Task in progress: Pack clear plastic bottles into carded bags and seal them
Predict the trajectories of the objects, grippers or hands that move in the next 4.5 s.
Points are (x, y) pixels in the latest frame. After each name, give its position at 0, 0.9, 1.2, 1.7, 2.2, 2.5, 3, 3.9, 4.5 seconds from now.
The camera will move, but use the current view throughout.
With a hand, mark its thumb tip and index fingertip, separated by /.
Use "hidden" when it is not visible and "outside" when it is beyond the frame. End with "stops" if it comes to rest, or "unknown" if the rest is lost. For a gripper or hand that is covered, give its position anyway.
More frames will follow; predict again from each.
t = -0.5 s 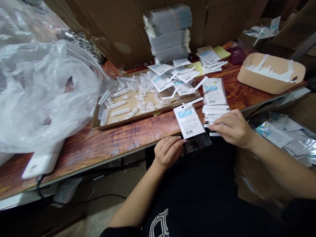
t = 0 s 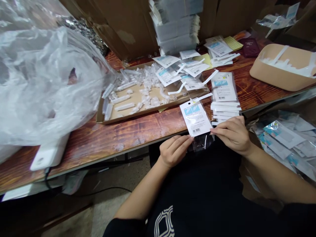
clear bag with printed card: (196, 119) (197, 131) (197, 130) (195, 129) (195, 130) (193, 128) (192, 129) (184, 155) (190, 163)
left hand: (187, 143)/(195, 140) (192, 155)/(190, 156) (190, 151)/(186, 153) (189, 149)/(182, 155) (189, 147)/(179, 155) (188, 145)/(178, 154) (190, 147)/(183, 156) (171, 150)/(174, 150) (186, 153)/(184, 159)
right hand: (213, 131)/(211, 131) (209, 149)/(213, 149) (208, 147)/(213, 148) (206, 145)/(211, 148) (205, 144)/(215, 152) (197, 152)/(196, 152) (200, 145)/(191, 139) (203, 157)/(189, 154) (191, 154)/(191, 150)

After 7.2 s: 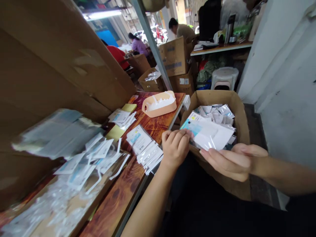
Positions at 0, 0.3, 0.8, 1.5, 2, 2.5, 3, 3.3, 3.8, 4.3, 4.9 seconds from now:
clear bag with printed card: (94, 141) (94, 141) (94, 141) (79, 143) (120, 222) (153, 216) (163, 223) (128, 236) (128, 201) (128, 196) (132, 183)
white adhesive backing strip: hidden hidden hidden hidden (75, 204) (128, 194) (138, 194) (112, 229) (134, 236) (140, 225) (140, 197)
left hand: (189, 134)/(191, 132) (171, 148)/(167, 132) (116, 212)/(119, 211) outside outside/(115, 214) (138, 224)/(152, 204) (147, 225)/(161, 208) outside/(139, 233) outside/(92, 235) (127, 228)/(134, 229) (139, 209)/(145, 205)
right hand: (216, 153)/(201, 151) (203, 152)/(197, 142) (94, 144)/(100, 142) (71, 141)/(81, 140) (43, 233)/(86, 209) (130, 211)/(128, 211) (137, 208)/(142, 211) outside (137, 212)/outside (146, 210)/(128, 234) (150, 203)/(149, 206)

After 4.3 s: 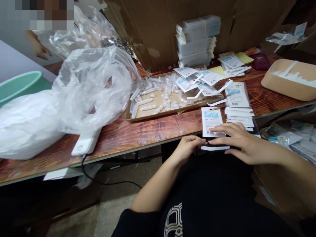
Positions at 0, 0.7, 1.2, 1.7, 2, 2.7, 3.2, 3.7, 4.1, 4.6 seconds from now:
clear bag with printed card: (213, 124) (216, 119) (216, 121) (219, 119) (218, 120) (217, 120) (216, 128) stops
white adhesive backing strip: (215, 148) (231, 135) (245, 124) hidden hidden hidden hidden hidden hidden hidden
left hand: (207, 140)/(204, 145) (219, 139)/(218, 141) (212, 134)/(211, 137) (218, 134)/(214, 135) (209, 138)/(206, 136) (210, 135)/(216, 135) (208, 145)/(208, 145) (209, 144)/(207, 144) (209, 144)/(204, 147) (210, 142)/(202, 147)
right hand: (225, 146)/(209, 144) (219, 144)/(220, 145) (250, 113)/(255, 115) (298, 60)/(315, 59) (300, 83)/(304, 83) (232, 130)/(228, 133) (228, 145)/(229, 144) (227, 143)/(229, 143) (224, 142)/(228, 145) (221, 146)/(229, 146)

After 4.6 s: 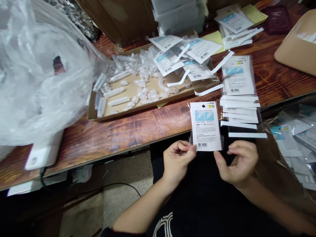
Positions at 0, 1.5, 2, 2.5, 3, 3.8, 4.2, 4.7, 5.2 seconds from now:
clear bag with printed card: (206, 126) (200, 200) outside outside (265, 222) outside outside hidden hidden
clear bag with printed card: (203, 50) (203, 50) (203, 50) (203, 50) (203, 50) (203, 50) (203, 50) (203, 50) (201, 36)
left hand: (198, 148)/(188, 154) outside/(169, 236) unknown
right hand: (213, 151)/(224, 154) outside unknown

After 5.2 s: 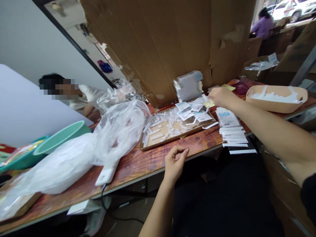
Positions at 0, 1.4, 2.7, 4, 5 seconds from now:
clear bag with printed card: (200, 102) (223, 195) (208, 149) (208, 148) (201, 146)
white adhesive backing strip: hidden (209, 154) hidden (216, 172) hidden
left hand: (189, 148)/(187, 151) (204, 169)/(201, 168) (207, 167)/(205, 165) (215, 164)/(201, 161) (205, 158)/(197, 160)
right hand: (210, 98)/(208, 102) (221, 162)/(221, 165) (222, 158)/(221, 160) (219, 172)/(220, 174) (254, 83)/(270, 89)

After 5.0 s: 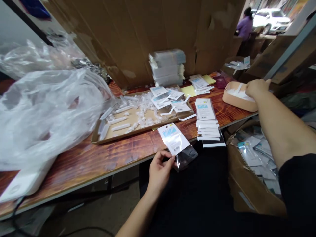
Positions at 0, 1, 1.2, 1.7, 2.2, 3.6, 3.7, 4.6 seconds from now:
clear bag with printed card: (175, 141) (173, 142) (172, 144) (171, 151) (174, 152) (176, 144) (176, 144) (189, 153)
left hand: (178, 154)/(169, 156) (170, 161)/(173, 155) (170, 162)/(169, 162) (163, 169)/(162, 167) (165, 171)/(163, 169) (170, 160)/(167, 167) (170, 161)/(165, 168) (187, 166)/(179, 150)
right hand: (235, 79)/(246, 88) (191, 151)/(186, 149) (189, 156)/(183, 156) (187, 163)/(178, 166) (183, 173)/(180, 172) (186, 158)/(191, 161) (186, 156)/(191, 159) (197, 158)/(192, 149)

